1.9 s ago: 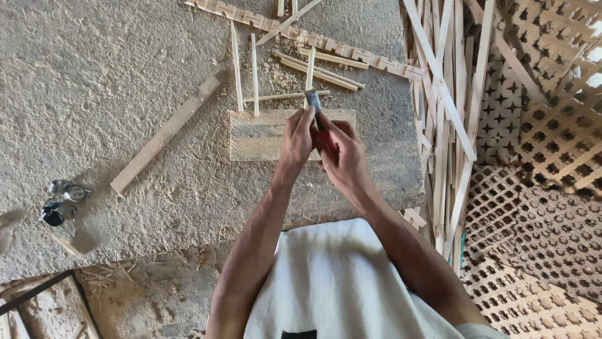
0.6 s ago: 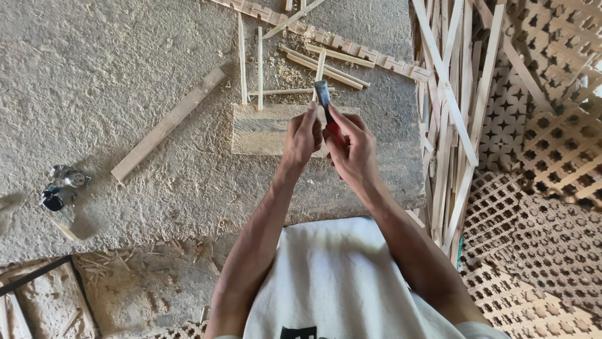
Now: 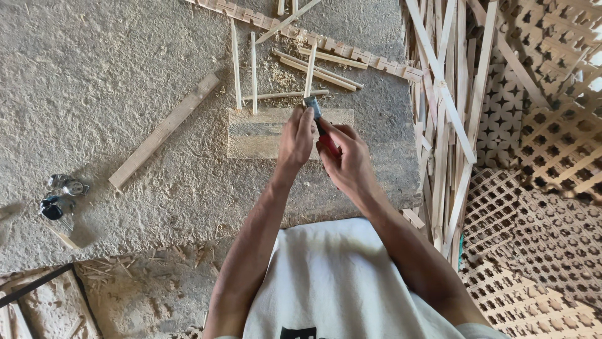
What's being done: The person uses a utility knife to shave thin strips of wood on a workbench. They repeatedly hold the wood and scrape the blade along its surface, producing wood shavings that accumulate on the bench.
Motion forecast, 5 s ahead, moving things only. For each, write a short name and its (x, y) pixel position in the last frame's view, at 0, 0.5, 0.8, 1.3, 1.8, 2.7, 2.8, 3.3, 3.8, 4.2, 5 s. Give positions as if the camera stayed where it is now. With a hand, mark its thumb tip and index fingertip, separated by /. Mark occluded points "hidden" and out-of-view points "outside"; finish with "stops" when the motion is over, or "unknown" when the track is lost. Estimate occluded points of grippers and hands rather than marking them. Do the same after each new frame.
left hand: (309, 110)/(316, 118) (318, 108)/(318, 122) (315, 107)/(313, 122) (301, 105)/(310, 115) (305, 108)/(312, 114) (307, 107)/(309, 121) (306, 107)/(309, 121) (303, 110)/(308, 119) (308, 109)/(311, 125) (302, 115)/(305, 124) (306, 113)/(310, 126)
right hand: (325, 148)/(323, 121) (326, 145)/(325, 118) (324, 143)/(323, 117) (319, 146)/(317, 121) (318, 146)/(318, 121) (317, 143)/(313, 116) (318, 145)/(315, 117) (315, 148)/(311, 120) (318, 146)/(316, 119) stops

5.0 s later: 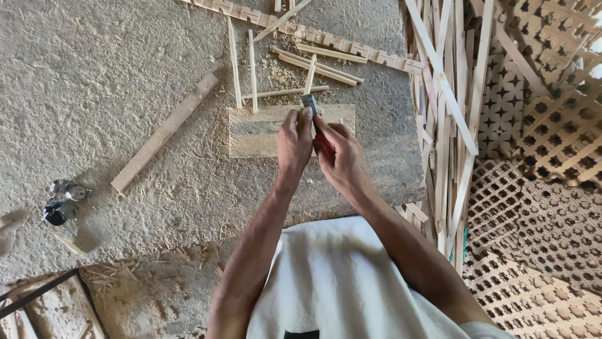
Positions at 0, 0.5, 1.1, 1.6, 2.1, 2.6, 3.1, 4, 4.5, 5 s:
red-handled utility knife: (320, 135) (331, 124) (371, 163) (358, 165) (351, 166) (354, 166) (334, 142) (327, 141) stops
thin pale wooden stick: (306, 98) (305, 99) (279, 106) (291, 116) (297, 110) (306, 106) (308, 104) (306, 103) (308, 104) (313, 101)
left hand: (308, 110)/(311, 123) (301, 109)/(309, 128) (283, 127)/(284, 121) (288, 130)/(286, 118) (296, 128)/(298, 124) (312, 127)/(300, 118) (312, 127)/(308, 118) (313, 128)/(303, 112) (317, 132)/(307, 114) (316, 129)/(309, 111)
right hand: (320, 145)/(317, 119) (329, 133)/(331, 106) (363, 165)/(373, 139) (350, 168)/(354, 142) (344, 171)/(344, 144) (347, 171)/(347, 146) (330, 144)/(328, 123) (323, 142)/(316, 119) stops

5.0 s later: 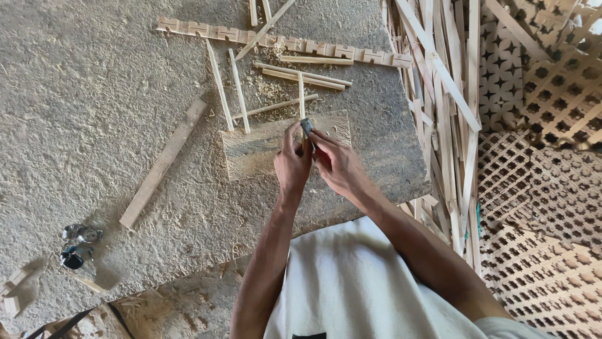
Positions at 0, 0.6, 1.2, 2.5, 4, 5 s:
red-handled utility knife: (322, 153) (319, 154) (318, 153) (326, 157) (320, 139) (321, 144)
thin pale wooden stick: (302, 115) (302, 115) (301, 115) (309, 121) (289, 91) (288, 95)
left hand: (309, 142)/(300, 125) (309, 141)/(305, 127) (306, 141)/(302, 125) (309, 139)/(313, 142) (304, 110)/(305, 107) (293, 113)/(301, 119)
right hand: (317, 156)/(309, 135) (312, 154)/(305, 134) (313, 156)/(306, 136) (319, 157)/(314, 138) (321, 145)/(310, 122) (319, 153)/(310, 132)

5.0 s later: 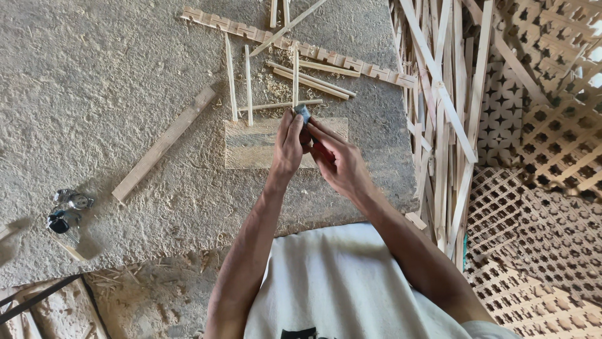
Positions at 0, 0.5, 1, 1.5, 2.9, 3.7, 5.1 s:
thin pale wooden stick: (295, 95) (299, 99) (300, 106) (301, 109) (296, 102) (301, 105) (298, 111)
left hand: (297, 113)/(304, 120) (304, 113)/(311, 124) (307, 118)/(311, 133) (305, 115)/(313, 137) (299, 112)/(305, 137) (303, 121)/(310, 138) (301, 126)/(304, 147)

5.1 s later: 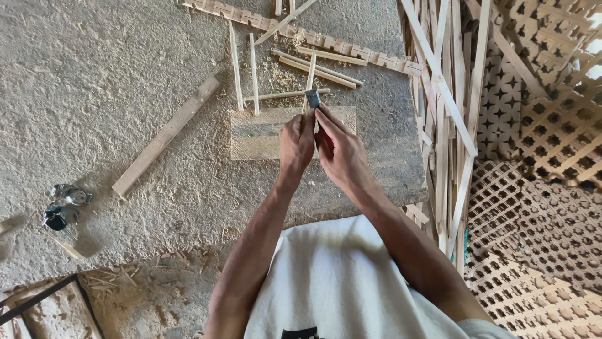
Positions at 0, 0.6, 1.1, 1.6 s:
red-handled utility knife: (325, 132) (328, 127) (353, 155) (357, 165)
thin pale wooden stick: (308, 97) (306, 95) (302, 91) (290, 117)
left hand: (311, 113)/(313, 134) (302, 112)/(314, 126) (298, 115)/(307, 104) (299, 132)/(304, 123)
right hand: (325, 142)/(317, 113) (322, 131)/(321, 106) (345, 158)/(351, 129) (347, 166)/(354, 139)

